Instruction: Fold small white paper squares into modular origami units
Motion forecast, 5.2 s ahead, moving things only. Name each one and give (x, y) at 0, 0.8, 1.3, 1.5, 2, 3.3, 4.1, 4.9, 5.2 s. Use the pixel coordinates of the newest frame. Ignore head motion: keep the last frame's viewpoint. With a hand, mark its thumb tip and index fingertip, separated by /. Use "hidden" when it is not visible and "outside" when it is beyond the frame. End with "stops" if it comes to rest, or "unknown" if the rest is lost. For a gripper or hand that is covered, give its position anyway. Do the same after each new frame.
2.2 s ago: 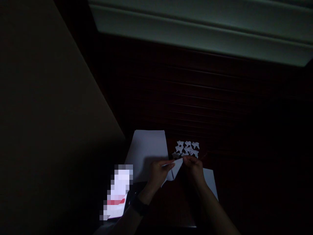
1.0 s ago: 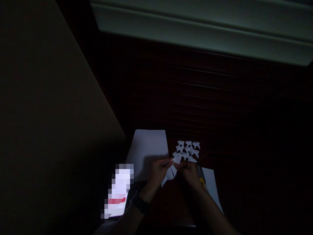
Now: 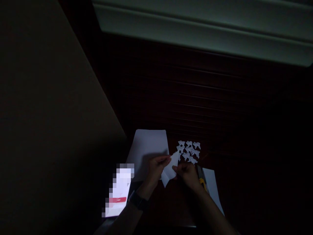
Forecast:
white folded paper square: (170, 170) (168, 178) (170, 178) (170, 177) (170, 176) (173, 170) (175, 171) (169, 159) (179, 159)
left hand: (171, 159)/(171, 156) (171, 158)/(169, 162) (168, 157)/(168, 160) (168, 157)/(168, 160) (161, 152)/(163, 151) (166, 153)/(171, 153) (174, 164)/(175, 164) (167, 155)/(167, 152) (168, 158)/(162, 146)
right hand: (175, 167)/(177, 176) (173, 173)/(177, 180) (175, 170)/(179, 177) (175, 169)/(179, 176) (176, 169)/(181, 176) (179, 163)/(176, 162) (183, 160)/(182, 160) (179, 166)/(180, 155) (188, 157)/(189, 151)

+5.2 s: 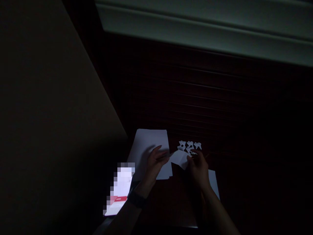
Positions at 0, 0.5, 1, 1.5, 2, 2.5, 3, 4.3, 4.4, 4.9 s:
white folded paper square: (179, 159) (177, 171) (175, 168) (180, 171) (181, 171) (182, 178) (176, 167) (175, 170) stops
left hand: (169, 158)/(163, 146) (173, 165)/(174, 159) (174, 160)/(175, 158) (172, 164)/(173, 162) (170, 165)/(173, 163) (169, 165)/(172, 160) (174, 160)/(172, 156) (175, 162)/(177, 161) (176, 163)/(177, 162) (177, 166)/(178, 161)
right hand: (189, 157)/(190, 151) (188, 157)/(189, 151) (180, 164)/(181, 162) (183, 165)/(183, 167) (186, 167)/(183, 163) (185, 171)/(182, 170) (182, 163)/(179, 160) (181, 164)/(182, 157) (182, 165)/(182, 163) (183, 163)/(183, 164)

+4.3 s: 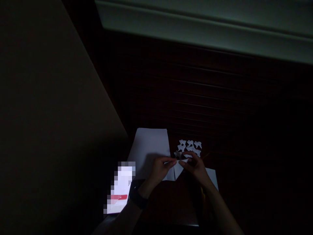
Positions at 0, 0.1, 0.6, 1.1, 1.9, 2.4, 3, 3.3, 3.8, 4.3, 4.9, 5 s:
white folded paper square: (176, 169) (177, 170) (177, 170) (176, 170) (175, 171) (175, 170) (174, 176) (176, 177) (176, 175) stops
left hand: (176, 162)/(178, 160) (177, 162)/(178, 162) (178, 165)/(179, 161) (178, 166)/(178, 162) (178, 165)/(179, 163) (177, 163)/(178, 162) (179, 171)/(181, 164) (180, 170)/(182, 164) (179, 167)/(182, 163) (177, 164)/(179, 159) (179, 168)/(182, 163) (178, 165)/(180, 161)
right hand: (182, 163)/(183, 156) (183, 165)/(183, 162) (184, 162)/(184, 163) (183, 163)/(182, 164) (182, 163)/(182, 166) (184, 161)/(183, 162) (183, 163)/(181, 165) (184, 162)/(183, 164) (184, 159)/(183, 157) (184, 160)/(182, 161) (184, 160)/(183, 157) (183, 159)/(182, 156)

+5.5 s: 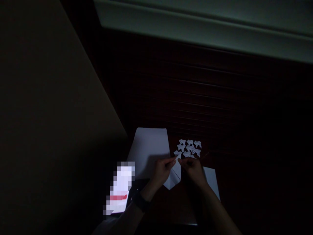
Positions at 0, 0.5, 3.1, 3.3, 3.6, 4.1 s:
white folded paper square: (175, 173) (175, 175) (177, 182) (175, 178) (175, 175) (173, 170)
left hand: (175, 161)/(178, 157) (176, 162)/(180, 159) (179, 167)/(183, 166) (176, 163)/(179, 161) (174, 160)/(176, 157) (172, 157)/(173, 153)
right hand: (181, 160)/(181, 165) (181, 161)/(183, 168) (184, 158)/(187, 165) (184, 159)/(183, 165) (179, 162)/(182, 171) (178, 165)/(181, 173)

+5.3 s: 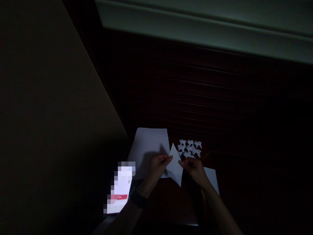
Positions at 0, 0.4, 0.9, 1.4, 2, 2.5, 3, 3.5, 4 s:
white folded paper square: (175, 166) (176, 164) (179, 166) (180, 166) (179, 171) (179, 170) (180, 174) (180, 166) (183, 169)
left hand: (173, 157)/(173, 160) (175, 158)/(178, 157) (176, 164)/(178, 155) (177, 167)/(177, 155) (174, 159)/(174, 161) (172, 156)/(173, 159) (175, 162)/(174, 157) (170, 157)/(171, 155) (169, 158)/(170, 156)
right hand: (181, 163)/(181, 164) (181, 162)/(183, 150) (182, 164)/(181, 156) (185, 157)/(183, 157) (180, 163)/(180, 160) (181, 163)/(180, 160) (181, 164)/(181, 165) (184, 159)/(183, 157) (185, 162)/(183, 158)

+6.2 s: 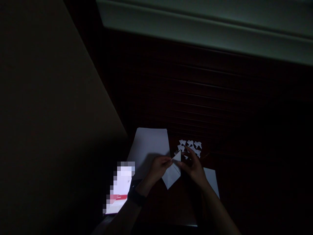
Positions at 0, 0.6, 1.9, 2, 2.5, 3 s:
white folded paper square: (173, 171) (175, 168) (172, 178) (173, 179) (171, 179) (174, 169)
left hand: (175, 162)/(176, 162) (174, 162)/(174, 160) (174, 168)/(176, 164) (174, 169)/(176, 164) (175, 168)/(177, 166) (174, 161)/(174, 154)
right hand: (179, 166)/(183, 149) (182, 161)/(182, 153) (188, 168)/(183, 163) (190, 168)/(185, 167) (188, 168)/(184, 169) (181, 167)/(179, 156)

